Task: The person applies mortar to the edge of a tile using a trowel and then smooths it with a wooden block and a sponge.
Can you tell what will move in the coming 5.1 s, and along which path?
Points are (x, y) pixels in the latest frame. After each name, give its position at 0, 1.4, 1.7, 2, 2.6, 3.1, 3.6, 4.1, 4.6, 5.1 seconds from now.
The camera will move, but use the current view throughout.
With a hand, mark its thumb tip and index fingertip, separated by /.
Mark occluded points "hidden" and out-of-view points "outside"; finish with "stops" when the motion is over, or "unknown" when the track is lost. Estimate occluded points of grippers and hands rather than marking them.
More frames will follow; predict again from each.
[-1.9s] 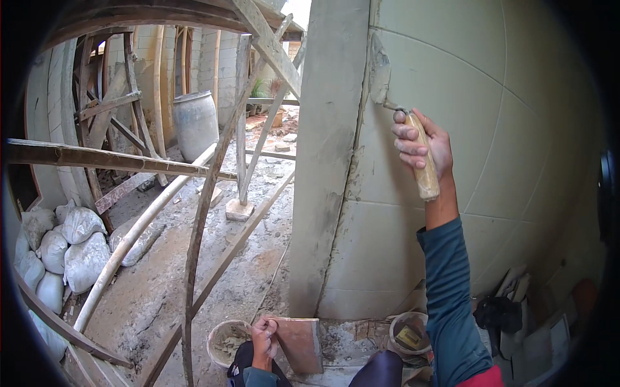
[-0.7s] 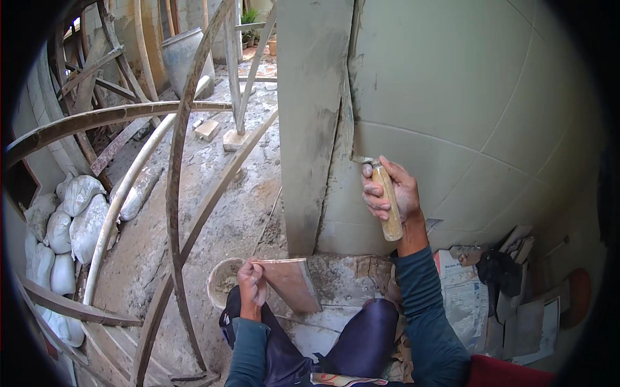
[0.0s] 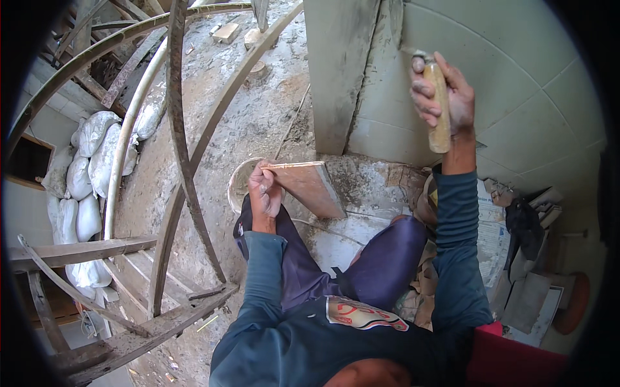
steel trowel with wooden handle: (418, 58) (367, 162) (393, 176) (427, 176) hidden hidden hidden hidden hidden hidden
reddish-brown rectangular tile: (308, 188) (298, 186) (301, 182) (295, 189) (144, 163) hidden hidden hidden hidden hidden
left hand: (269, 171)/(270, 161) (251, 193)/(252, 194) (259, 184)/(264, 178) (262, 180)/(258, 183) (76, 115)/(93, 111) unknown
right hand: (441, 53)/(419, 65) (377, 155)/(366, 165) (407, 176)/(401, 186) (420, 170)/(425, 163) unknown

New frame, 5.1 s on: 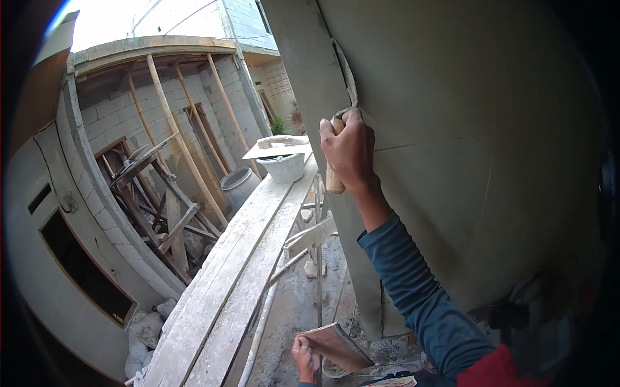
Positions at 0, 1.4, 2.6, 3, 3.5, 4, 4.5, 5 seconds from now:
steel trowel with wooden handle: (349, 109) (371, 124) (337, 99) (342, 121) (370, 125) (379, 96) (389, 64) (390, 52)
reddish-brown rectangular tile: (335, 347) (343, 349) (335, 360) (323, 361) (323, 361) (326, 363) (342, 357) (342, 356)
left hand: (302, 333)/(306, 331) (303, 346)/(304, 342) (295, 356)/(296, 352) (289, 350)/(292, 348) (291, 351)/(293, 347) (295, 355)/(297, 355) (310, 352)/(309, 348) (312, 351)/(313, 347)
right hand: (327, 119)/(340, 118) (387, 116)/(376, 133) (326, 98)/(336, 100) (328, 127)/(338, 126) (366, 127)/(367, 141) (386, 87)/(388, 109) (396, 56)/(405, 77) (391, 39)/(407, 59)

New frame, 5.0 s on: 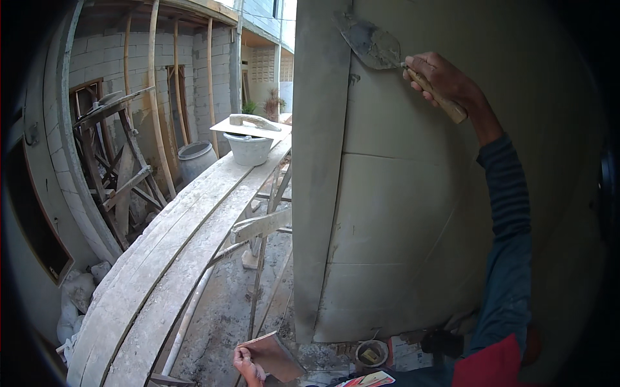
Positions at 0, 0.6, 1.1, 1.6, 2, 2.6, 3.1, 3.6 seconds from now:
steel trowel with wooden handle: (401, 66) (394, 89) (401, 60) (392, 140) (362, 73) (348, 245) (355, 134) (369, 355)
reddish-brown rectangular tile: (273, 356) (277, 360) (278, 366) (273, 365) (278, 366) (289, 362) (277, 369) (276, 361)
left hand: (243, 346)/(244, 342) (249, 354)/(251, 349) (253, 356)/(255, 355) (241, 356)/(237, 349) (237, 358)/(240, 357) (242, 355)/(245, 353) (238, 359)/(240, 357) (235, 362)/(237, 361)
right hand: (408, 55)/(414, 78) (401, 81)/(410, 103) (408, 50)/(418, 72) (411, 133)/(399, 153) (377, 66)/(362, 77) (364, 238)/(351, 255) (377, 130)/(360, 143) (370, 354)/(368, 361)

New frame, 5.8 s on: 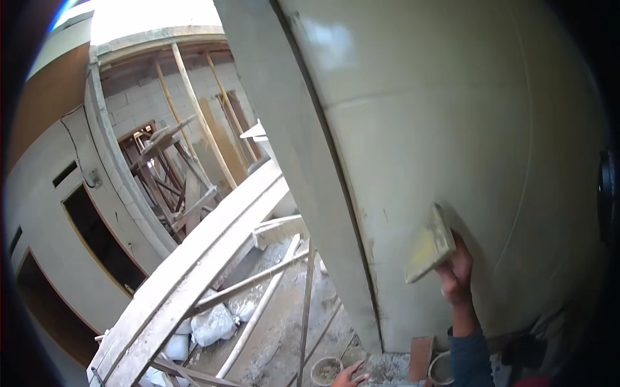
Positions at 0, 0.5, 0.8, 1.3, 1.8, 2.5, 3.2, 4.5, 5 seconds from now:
yellow sponge float with wooden block handle: (430, 246) outside (299, 30) (318, 15) outside outside (366, 109) (261, 163) outside
left hand: (374, 365)/(370, 352) outside (312, 386)/(306, 379) (315, 311)/(306, 288) (290, 320)/(288, 299) (297, 334)/(294, 315) (289, 354)/(290, 339) (283, 353)/(283, 340) (292, 347)/(292, 335)
right hand: (440, 270)/(443, 239) outside (309, 21)/(296, 4) (334, 8)/outside outside outside (391, 121)/(393, 85) (318, 150)/(306, 146) outside

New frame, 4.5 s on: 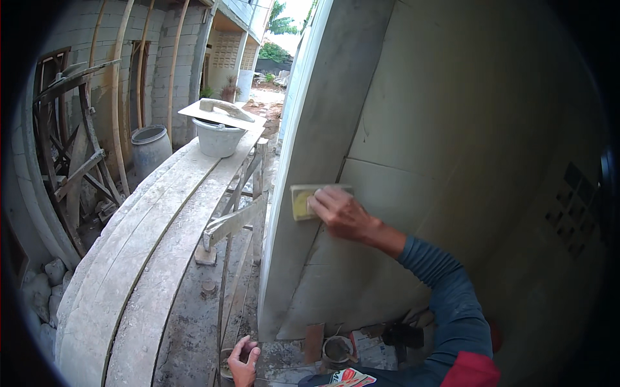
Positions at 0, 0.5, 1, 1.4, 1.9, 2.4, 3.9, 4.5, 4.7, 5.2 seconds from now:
yellow sponge float with wooden block handle: (316, 201) (384, 11) (374, 96) (380, 36) (337, 228) (389, 47) (368, 108) (352, 209) (331, 234) (295, 277)
left hand: (257, 348)/(248, 337) (261, 342)/(251, 332) (253, 352)/(243, 342) (254, 361)/(242, 352) (273, 363)/(262, 354) (268, 386)/(256, 379) (256, 375)/(243, 368) (279, 377)/(265, 370) (279, 374)/(266, 366) outside
right hand: (328, 194)/(323, 189) (393, 6)/outside (380, 103)/(385, 78) (402, 36)/(391, 15) (342, 226)/(342, 209) (411, 50)/(406, 29) (378, 100)/(377, 86) (359, 209)/(366, 188) (368, 103)/(378, 82) (294, 284)/(291, 278)

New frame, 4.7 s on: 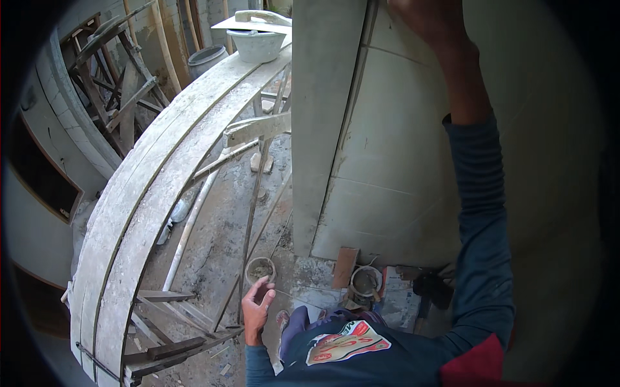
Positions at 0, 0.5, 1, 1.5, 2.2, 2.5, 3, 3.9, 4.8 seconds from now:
yellow sponge float with wooden block handle: (368, 138) (329, 183) (383, 132) (338, 163) (343, 171) (332, 184) (329, 242) (335, 192) (335, 204)
left hand: (276, 284)/(269, 272) (264, 304)/(257, 293) (253, 298)/(248, 286) (267, 305)/(260, 294) (284, 317)/(275, 306) (288, 324)/(279, 316) (281, 336)/(274, 330) (275, 325)/(269, 318) (276, 333)/(270, 329)
right hand: outside (326, 191)/(325, 184) (387, 134)/(393, 116) (347, 168)/(350, 153) (348, 179)/(352, 164) (338, 190)/(341, 176) (332, 246)/(332, 236) (341, 199)/(343, 186) (337, 211)/(341, 199)

